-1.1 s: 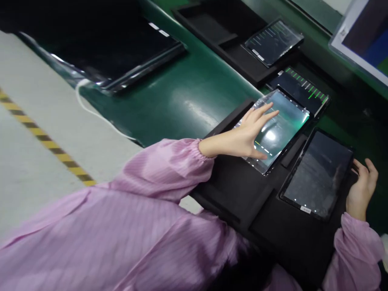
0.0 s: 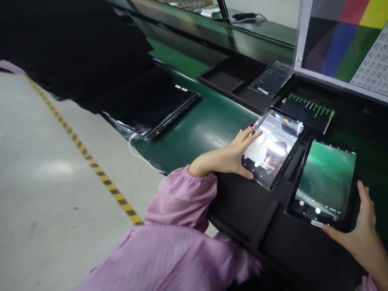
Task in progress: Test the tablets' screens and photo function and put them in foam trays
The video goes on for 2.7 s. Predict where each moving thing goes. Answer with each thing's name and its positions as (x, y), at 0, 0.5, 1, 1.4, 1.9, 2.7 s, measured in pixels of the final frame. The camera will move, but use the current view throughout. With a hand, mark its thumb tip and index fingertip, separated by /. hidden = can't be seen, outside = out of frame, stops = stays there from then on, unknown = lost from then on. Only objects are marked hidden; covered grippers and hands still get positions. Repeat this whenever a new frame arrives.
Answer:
large black tablet: (271, 148) (268, 147) (265, 148) (245, 160) (249, 178) (249, 178)
left hand: (256, 180)/(264, 132) (258, 146)/(255, 119) (260, 115)/(264, 122) (241, 131)/(243, 134) (230, 152)/(236, 133) (223, 180)/(221, 148)
right hand: (323, 219)/(359, 184) (325, 211)/(362, 183) (350, 194)/(364, 179) (348, 193)/(364, 176) (324, 215)/(360, 178) unknown

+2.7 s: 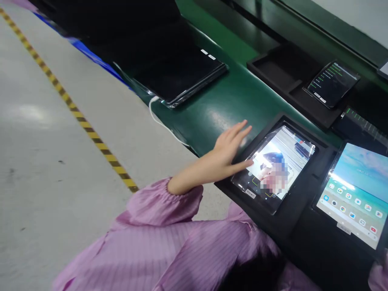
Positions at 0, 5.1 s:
black foam tray: (297, 81) (351, 127)
large black tablet: (363, 131) (336, 99)
small black tablet: (332, 83) (382, 125)
left hand: (254, 163)/(254, 131) (309, 86)/(300, 97)

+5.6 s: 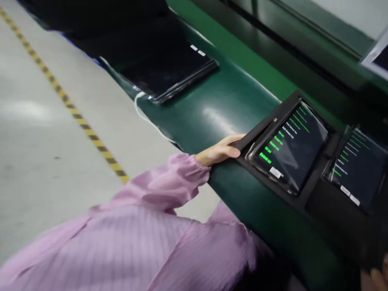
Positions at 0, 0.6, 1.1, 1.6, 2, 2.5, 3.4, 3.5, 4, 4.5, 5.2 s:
black foam tray: (321, 171) (297, 198) (295, 197) (299, 195) stops
large black tablet: (289, 145) (270, 172) (277, 172) (285, 175) (285, 175) (285, 175) (285, 175) (285, 175) (285, 175) (285, 175) hidden
small black tablet: (358, 167) (345, 190) (341, 188) (348, 188) (350, 189) (345, 187) stops
left hand: (241, 152)/(255, 146) (241, 164)/(243, 155) (242, 158)/(239, 153) (256, 139)/(255, 132) (245, 201)/(258, 150) (246, 171)/(255, 146) (252, 201)/(252, 153) (256, 198)/(254, 151) (291, 189)/(299, 169) (272, 130)/(271, 120) unknown

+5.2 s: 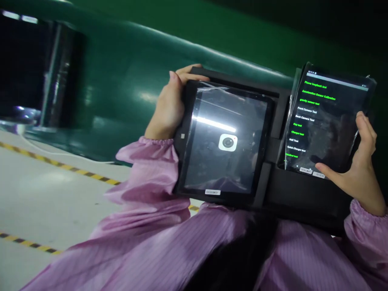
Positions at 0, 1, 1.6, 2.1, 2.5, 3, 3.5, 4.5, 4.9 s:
right hand: (313, 165)/(358, 116) (360, 117)/(373, 99) (361, 118)/(375, 99) (362, 117)/(375, 99) (363, 116)/(375, 99) (364, 118)/(378, 100) (343, 143)/(378, 104) (337, 167)/(380, 128) (328, 165)/(368, 126)

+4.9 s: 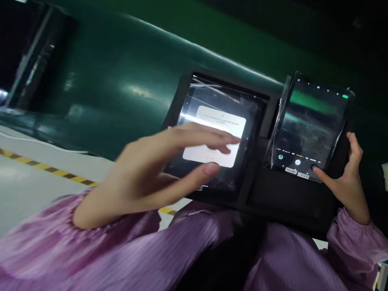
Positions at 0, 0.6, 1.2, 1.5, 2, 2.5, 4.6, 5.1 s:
black foam tray: (256, 154) (256, 154) (256, 154) (256, 154) (256, 154) (256, 154) (259, 145) (286, 94)
large black tablet: (215, 136) (215, 136) (215, 136) (215, 136) (215, 136) (215, 136) (224, 148) (217, 63)
small black tablet: (309, 128) (309, 128) (309, 128) (309, 128) (309, 128) (309, 128) (275, 137) (318, 81)
pale yellow sponge block: (386, 174) (387, 171) (368, 146) (369, 147) (361, 143) (355, 140) hidden hidden
left hand: (215, 158)/(237, 136) (275, 178)/(284, 171) (307, 193)/(315, 168) (307, 194)/(317, 167) (287, 185)/(293, 166) (290, 185)/(297, 164) (177, 93)/(199, 85) outside/(154, 7)
right hand: (312, 168)/(349, 133) (371, 168)/outside (350, 157)/outside (352, 158)/outside (346, 157)/outside (338, 155)/(378, 132) unknown

